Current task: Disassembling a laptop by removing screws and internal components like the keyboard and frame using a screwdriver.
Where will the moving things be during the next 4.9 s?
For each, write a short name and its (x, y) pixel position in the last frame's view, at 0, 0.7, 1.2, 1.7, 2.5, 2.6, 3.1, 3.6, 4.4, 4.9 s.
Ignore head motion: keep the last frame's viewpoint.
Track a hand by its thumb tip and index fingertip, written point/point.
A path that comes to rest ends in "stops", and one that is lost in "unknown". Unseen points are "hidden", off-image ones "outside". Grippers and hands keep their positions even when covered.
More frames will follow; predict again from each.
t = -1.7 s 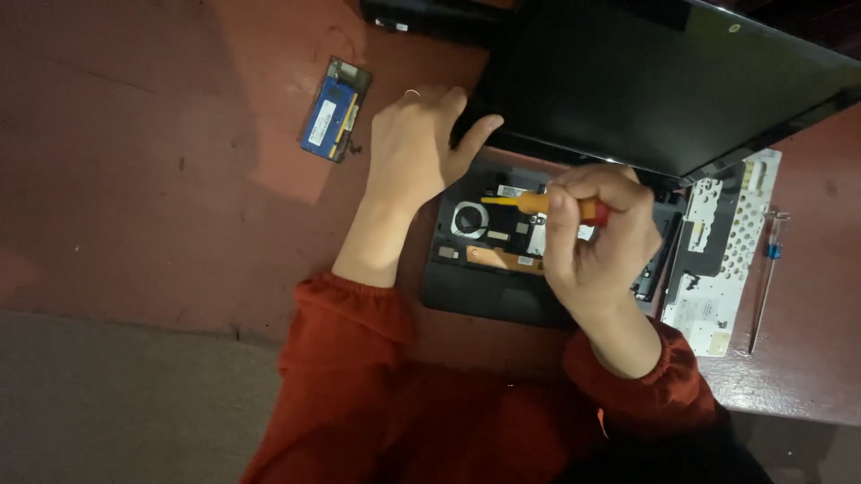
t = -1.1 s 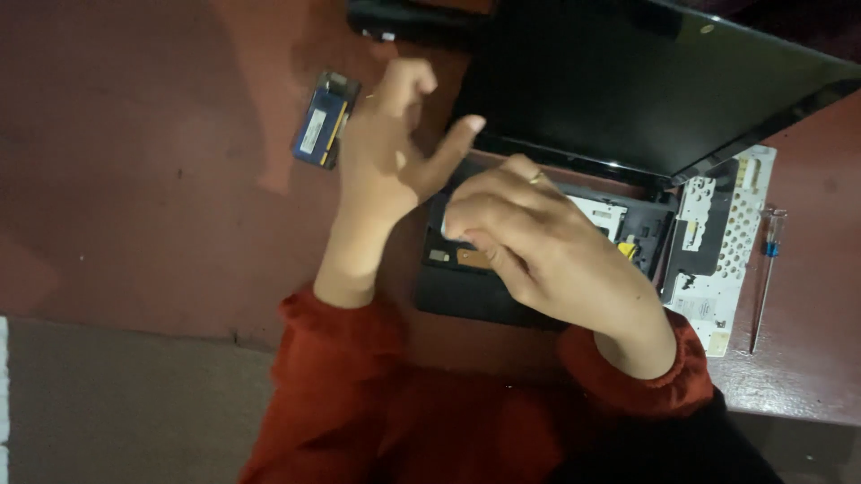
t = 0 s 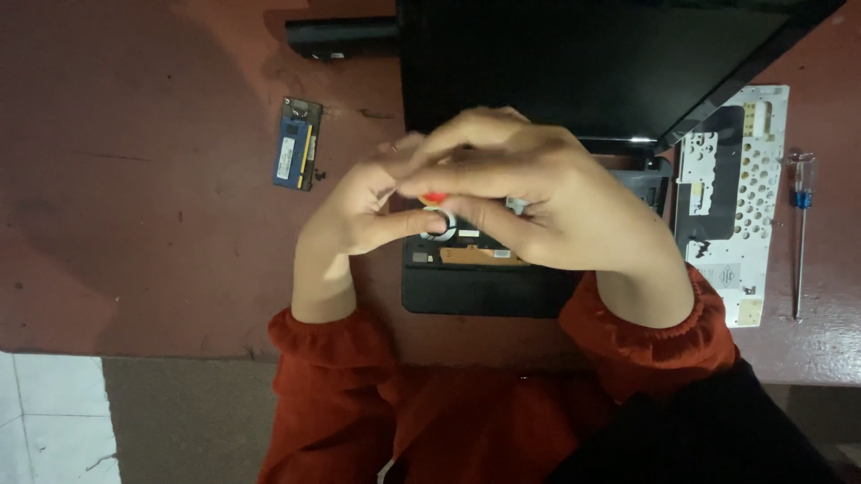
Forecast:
yellow screwdriver with red cap: (433, 199) (421, 197) (430, 195) (433, 187) (441, 173) (442, 182) (439, 182) (437, 198) (441, 186) (438, 203)
left hand: (446, 222)/(460, 200) (457, 224)/(466, 203) (443, 197)/(444, 180) (444, 199)/(444, 178) (440, 198)/(458, 180) (447, 205)/(456, 168) (438, 196)/(447, 170) (442, 203)/(437, 199) (432, 200)/(460, 169) (447, 205)/(437, 183)
right hand: (436, 205)/(398, 189) (411, 220)/(388, 174) (414, 219)/(382, 180) (422, 218)/(399, 162) (447, 189)/(407, 139) (452, 197)/(410, 151) (445, 192)/(410, 164) (438, 218)/(415, 180) (450, 187)/(403, 169) (433, 216)/(400, 191)

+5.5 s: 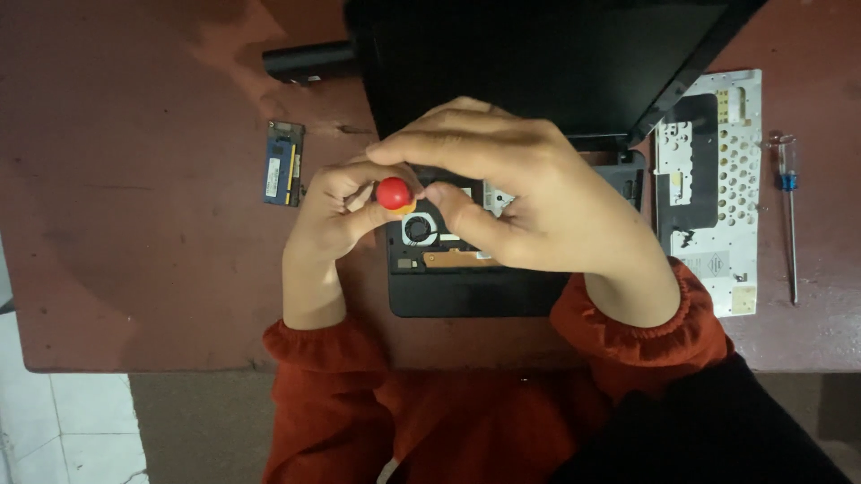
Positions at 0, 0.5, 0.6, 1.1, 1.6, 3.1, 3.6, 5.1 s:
yellow screwdriver with red cap: (396, 196) (340, 206) (330, 210) (253, 218) (287, 183) (412, 270) (383, 274) (372, 291)
left hand: (408, 208)/(415, 194) (369, 224)/(370, 200) (356, 233)/(361, 204) (279, 221)/(290, 221) (283, 171)/(307, 186) (418, 192)/(375, 153) (409, 187)/(380, 157) (359, 288)/(383, 288)
right hand: (421, 195)/(377, 151) (426, 226)/(390, 174) (407, 225)/(403, 194) (537, 247)/(557, 249) (684, 254)/(703, 263) (439, 286)/(442, 265) (397, 300)/(409, 279) (369, 291)/(341, 301)

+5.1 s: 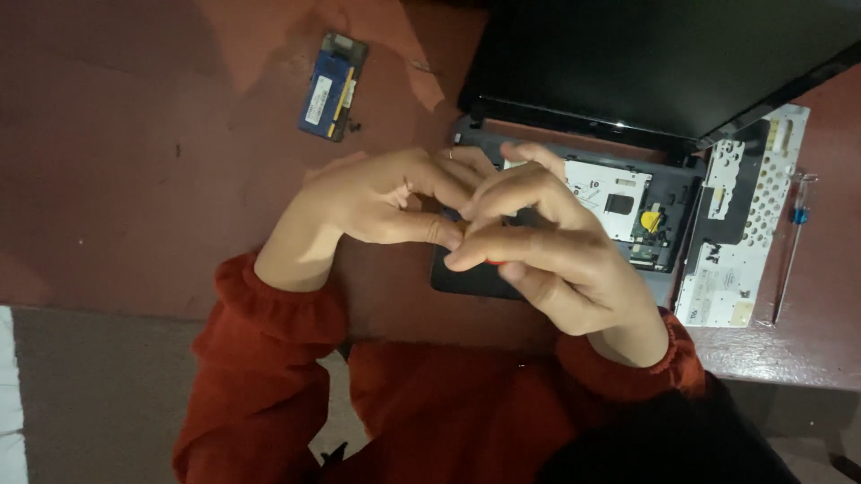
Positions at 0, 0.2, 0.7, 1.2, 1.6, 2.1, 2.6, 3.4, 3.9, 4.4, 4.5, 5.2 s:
yellow screwdriver with red cap: (487, 255) (491, 249) (493, 227) (498, 220) (500, 220) (499, 216) (475, 193) (442, 121) (422, 130) (388, 121) (386, 132) (740, 343)
small black screw: hidden hidden hidden hidden hidden hidden hidden (487, 218) (511, 230) (701, 249) (757, 264) hidden
left hand: (465, 250)/(482, 254) (493, 281)/(538, 208) (496, 264)/(499, 254) (482, 245)/(504, 221) (481, 240)/(501, 208) (480, 223)/(503, 226) (468, 221)/(483, 188) (448, 159)/(461, 126) (443, 164)/(440, 132) (389, 143)/(419, 113) (390, 154)/(411, 130) (734, 350)/(744, 335)
right hand: (502, 255)/(454, 261) (518, 244)/(469, 245) (511, 269)/(480, 229) (505, 269)/(491, 219) (511, 251)/(499, 207) (537, 220)/(502, 210) (523, 199)/(499, 141) (510, 234)/(498, 201) (519, 234)/(514, 217) (709, 265)/(712, 251) (768, 279)/(763, 265) (754, 363)/(782, 302)

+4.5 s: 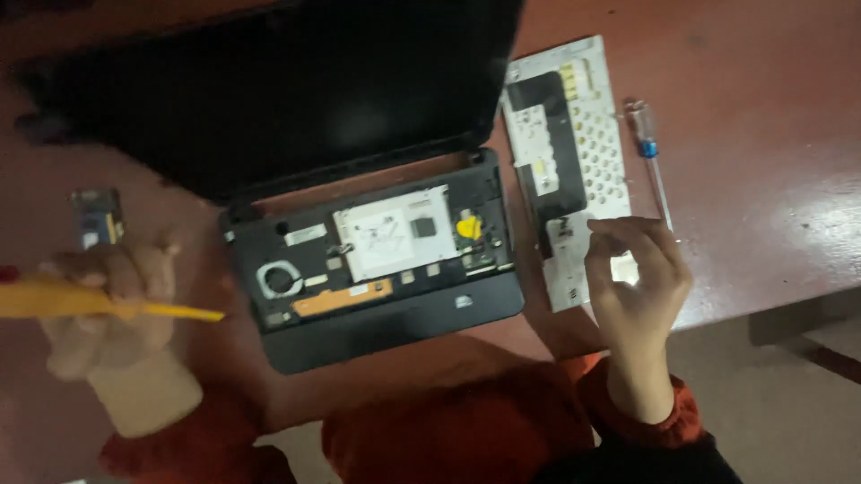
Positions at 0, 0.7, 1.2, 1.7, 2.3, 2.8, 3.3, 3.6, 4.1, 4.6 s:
yellow screwdriver with red cap: (74, 300) (550, 344) (569, 288) (515, 326) (501, 252) (481, 235) stops
black laptop palmrest frame: (370, 261) (370, 261) (370, 261) (368, 265) (358, 270) (354, 272) (355, 275) (363, 284) (359, 292) (391, 288)
left hand: (93, 315)/(94, 290) (540, 354)/(537, 339) (273, 280)/(222, 263) (237, 286)/(239, 291) (223, 299)/(221, 300) (223, 306)/(230, 308) (221, 307)/(233, 308) (220, 310)/(217, 299) (166, 338)/(193, 330) (183, 330)/(197, 316)
right hand: (607, 237)/(592, 226) (578, 354)/(585, 280) (559, 253)/(564, 216) (505, 267)/(496, 246) (498, 229)/(505, 189) (483, 247)/(491, 241) (497, 248)/(501, 256) (497, 262)/(510, 275) (539, 247)/(541, 247) (524, 267)/(517, 246)

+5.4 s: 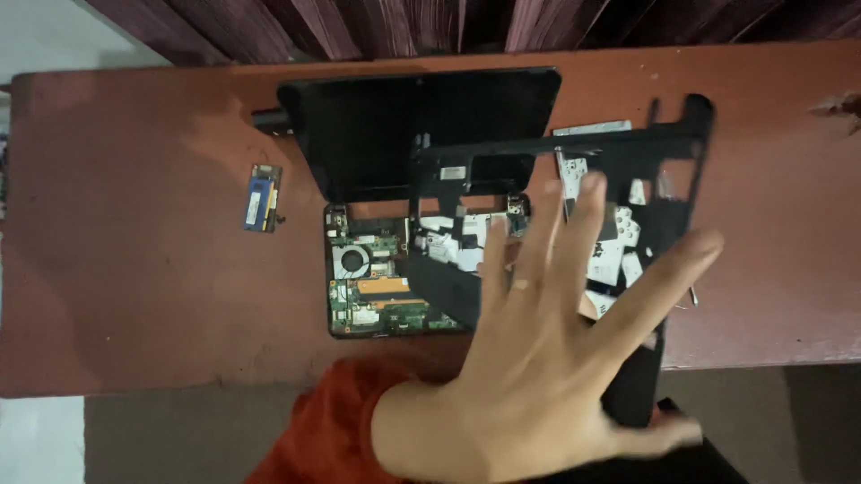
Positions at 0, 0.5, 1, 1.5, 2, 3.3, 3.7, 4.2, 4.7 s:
yellow screwdriver with red cap: (548, 233) (548, 233) (548, 233) (548, 233) (548, 233) (548, 233) (558, 226) (593, 207) (538, 267)
black laptop palmrest frame: (552, 249) (614, 247) (430, 244) (431, 249) (435, 254) (445, 255) (443, 248) (437, 233) (436, 229)
left hand: (699, 454)/(695, 245) (798, 483)/(718, 321) (296, 318)/(284, 269) (349, 310)/(332, 261) (391, 346)/(331, 268) (402, 337)/(351, 260) (404, 326)/(352, 254) (498, 312)/(476, 267) (491, 298)/(469, 268)
right hand: (526, 222)/(526, 199) (531, 239)/(528, 202) (549, 270)/(567, 220) (503, 299)/(528, 257) (502, 295)/(517, 262) (657, 203)/(647, 191) (559, 236)/(570, 199) (614, 227)/(620, 176) (557, 297)/(565, 286)

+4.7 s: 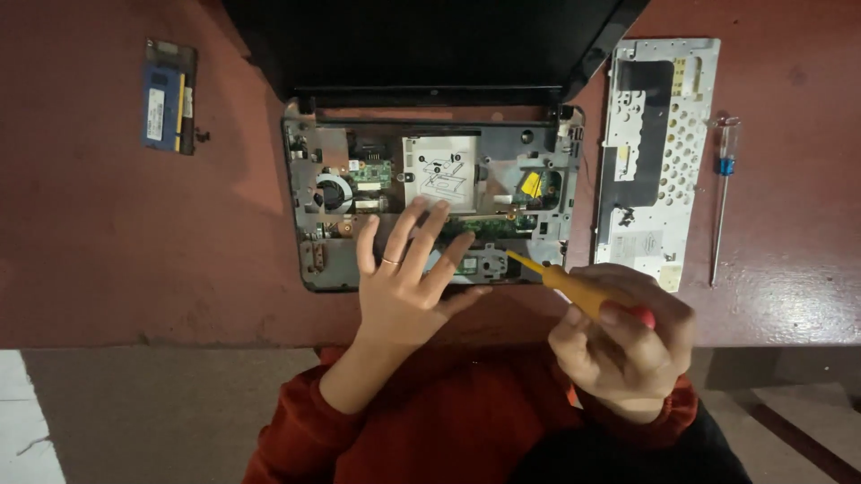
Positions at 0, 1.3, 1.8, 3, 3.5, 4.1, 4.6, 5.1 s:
yellow screwdriver with red cap: (581, 292) (525, 295) (554, 274) (530, 284) (528, 270) (535, 267) (533, 263) (543, 269)
left hand: (492, 283)/(466, 237) (400, 307)/(313, 196) (402, 298)/(316, 191) (485, 282)/(478, 222) (508, 296)/(524, 207) (526, 289)/(547, 258) (529, 282)/(546, 267) (540, 287)/(532, 258)
right hand: (583, 307)/(602, 303) (498, 281)/(507, 310) (518, 268)/(549, 278) (511, 344)/(503, 319) (523, 317)/(518, 276) (553, 311)/(543, 291) (547, 298)/(537, 287) (553, 309)/(540, 293)

